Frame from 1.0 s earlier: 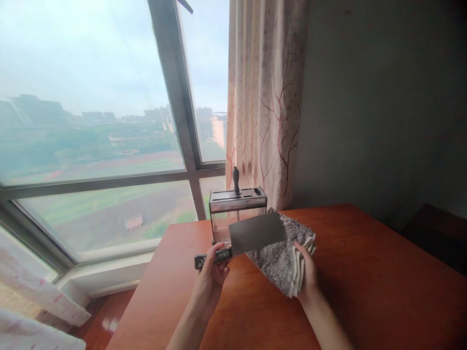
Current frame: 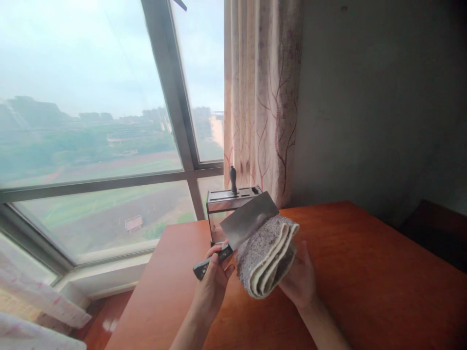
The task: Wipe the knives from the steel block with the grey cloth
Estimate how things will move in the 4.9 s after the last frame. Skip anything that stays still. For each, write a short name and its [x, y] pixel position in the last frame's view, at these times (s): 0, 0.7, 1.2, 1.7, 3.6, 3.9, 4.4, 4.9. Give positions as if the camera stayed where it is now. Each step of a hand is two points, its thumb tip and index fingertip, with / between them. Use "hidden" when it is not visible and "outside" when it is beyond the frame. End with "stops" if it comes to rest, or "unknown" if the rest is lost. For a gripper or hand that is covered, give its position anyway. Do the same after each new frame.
steel cleaver with dark handle: [239, 227] [241, 228] [242, 229] [254, 235] [263, 241] [265, 242] [266, 241] [274, 245]
folded grey cloth: [266, 255] [270, 259] [271, 262] [276, 269] [294, 267] [300, 268] [298, 266] [280, 261]
left hand: [217, 254]/[219, 251] [217, 254]/[219, 251] [217, 253]/[219, 252] [227, 260]/[229, 258] [234, 260]/[237, 260] [237, 263]/[241, 263] [243, 267]/[245, 264] [261, 279]/[263, 270]
right hand: [299, 245]/[280, 242] [286, 258]/[280, 249] [291, 256]/[281, 247] [272, 249]/[259, 249] [313, 252]/[296, 247] [323, 251]/[299, 240] [311, 258]/[298, 249] [281, 254]/[274, 249]

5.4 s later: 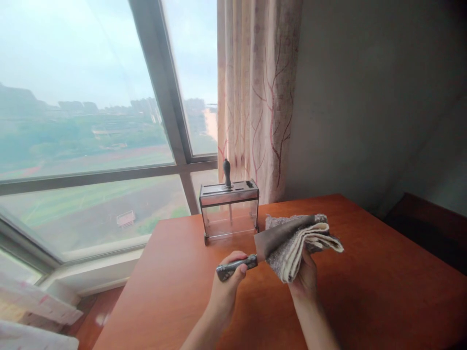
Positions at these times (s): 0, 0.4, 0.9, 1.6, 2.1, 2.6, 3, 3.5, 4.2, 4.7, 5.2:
steel cleaver with dark handle: [271, 240] [270, 231] [260, 227] [267, 238] [269, 231] [274, 242] [271, 244] [271, 240] [268, 237] [232, 239] [227, 243]
folded grey cloth: [298, 244] [270, 250] [257, 255] [277, 251] [266, 252] [305, 243] [311, 242] [286, 249] [288, 245] [282, 245] [270, 251]
left hand: [245, 266]/[244, 259] [250, 267]/[250, 258] [236, 257]/[239, 249] [247, 268]/[248, 258] [247, 265]/[249, 255] [247, 267]/[250, 257] [243, 265]/[243, 255] [250, 269]/[251, 258] [240, 263]/[243, 253] [199, 239]/[203, 240] [198, 239]/[200, 244]
right hand: [300, 243]/[296, 236] [271, 250]/[269, 242] [256, 255]/[259, 240] [276, 250]/[272, 243] [267, 252]/[269, 241] [308, 241]/[303, 234] [314, 241]/[310, 234] [288, 247]/[281, 242] [291, 241]/[286, 236] [277, 245]/[281, 233] [262, 252]/[263, 238]

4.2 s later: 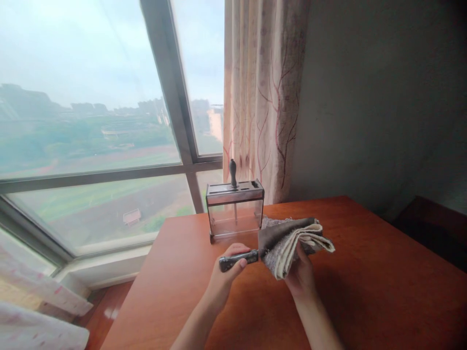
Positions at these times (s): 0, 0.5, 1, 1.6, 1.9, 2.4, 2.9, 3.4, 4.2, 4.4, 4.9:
steel cleaver with dark handle: [273, 236] [237, 237] [232, 241] [228, 247] [221, 247] [215, 250] [234, 267] [230, 270] [216, 259] [228, 268] [236, 276]
folded grey cloth: [293, 245] [287, 245] [275, 250] [276, 252] [269, 257] [255, 281] [256, 267] [250, 250] [238, 274] [248, 267] [258, 257]
left hand: [245, 261]/[248, 252] [205, 237]/[209, 238] [205, 237]/[206, 241] [201, 236]/[204, 245] [189, 234]/[194, 240] [191, 223]/[195, 228] [234, 212]/[236, 221] [237, 212]/[239, 217] [220, 204]/[223, 208] [233, 210]/[237, 213] [250, 218]/[253, 211]
right hand: [296, 241]/[290, 236] [282, 245]/[286, 232] [267, 251]/[268, 238] [269, 250]/[268, 242] [264, 257]/[262, 247] [250, 285]/[244, 264] [251, 262]/[247, 243] [246, 247]/[243, 236] [234, 264]/[231, 255] [244, 253]/[239, 246] [254, 250]/[256, 231]

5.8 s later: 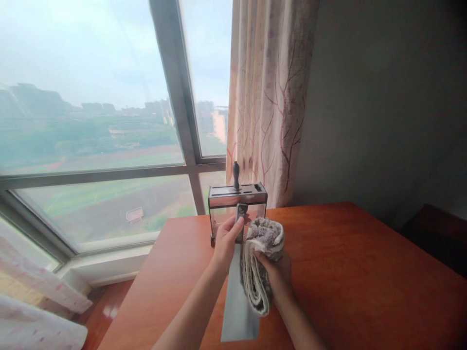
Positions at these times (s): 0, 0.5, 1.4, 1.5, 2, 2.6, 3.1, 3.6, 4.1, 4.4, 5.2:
steel cleaver with dark handle: [236, 287] [226, 265] [228, 273] [221, 265] [217, 267] [222, 266] [214, 240] [237, 234] [236, 239] [229, 231] [268, 234]
folded grey cloth: [261, 259] [258, 263] [251, 272] [243, 279] [241, 286] [245, 280] [250, 273] [280, 247] [282, 245] [269, 253] [282, 247]
left hand: [243, 219]/[248, 217] [215, 208]/[220, 205] [233, 214]/[238, 211] [220, 209]/[225, 206] [220, 209]/[226, 206] [220, 211]/[225, 206] [179, 208]/[186, 203] [210, 213]/[214, 221] [207, 224]/[212, 233] [198, 229]/[201, 235] [244, 251]/[245, 238]

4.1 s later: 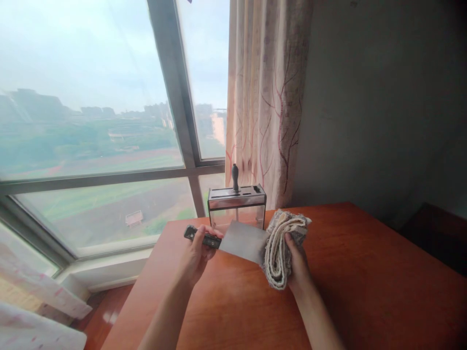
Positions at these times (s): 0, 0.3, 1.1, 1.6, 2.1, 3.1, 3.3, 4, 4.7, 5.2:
steel cleaver with dark handle: [236, 240] [229, 233] [268, 235] [265, 233] [270, 233] [256, 230] [253, 226] [232, 241] [233, 269] [225, 281]
folded grey cloth: [282, 246] [269, 254] [282, 248] [270, 252] [277, 250] [249, 252] [243, 248] [201, 244] [207, 254] [199, 254]
left hand: [207, 226]/[213, 235] [198, 231]/[201, 237] [244, 253]/[245, 239] [237, 248]/[233, 233] [243, 253]/[239, 238] [250, 263]/[243, 243] [236, 255]/[233, 237] [190, 239]/[197, 230] [201, 240]/[206, 235] [194, 239]/[198, 238]
right hand: [285, 235]/[280, 233] [271, 241]/[270, 239] [292, 237]/[278, 234] [279, 241]/[274, 236] [284, 240]/[279, 235] [262, 251]/[259, 242] [256, 257]/[257, 240] [244, 259]/[235, 267] [227, 284]/[223, 294] [232, 301]/[224, 298]

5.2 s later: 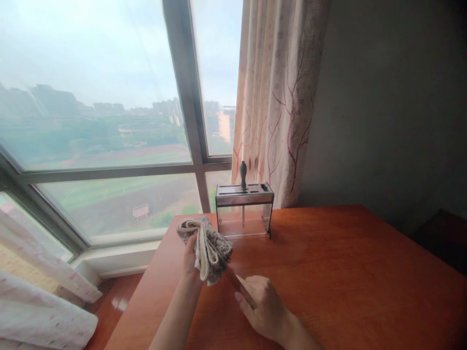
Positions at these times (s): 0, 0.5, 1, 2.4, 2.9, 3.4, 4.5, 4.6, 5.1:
steel cleaver with dark handle: [231, 275] [228, 253] [230, 272] [235, 251] [234, 254] [238, 243] [240, 260] [234, 259] [231, 257]
folded grey cloth: [207, 248] hidden hidden hidden hidden [187, 248] [206, 248] [197, 246] [192, 247]
right hand: [238, 295]/[230, 291] [250, 274]/[253, 303] [242, 294]/[244, 305] [268, 257]/[275, 279] [269, 256]/[274, 272] [271, 257]/[269, 269] [249, 280]/[249, 293] [249, 281]/[251, 295] [252, 278]/[251, 275]

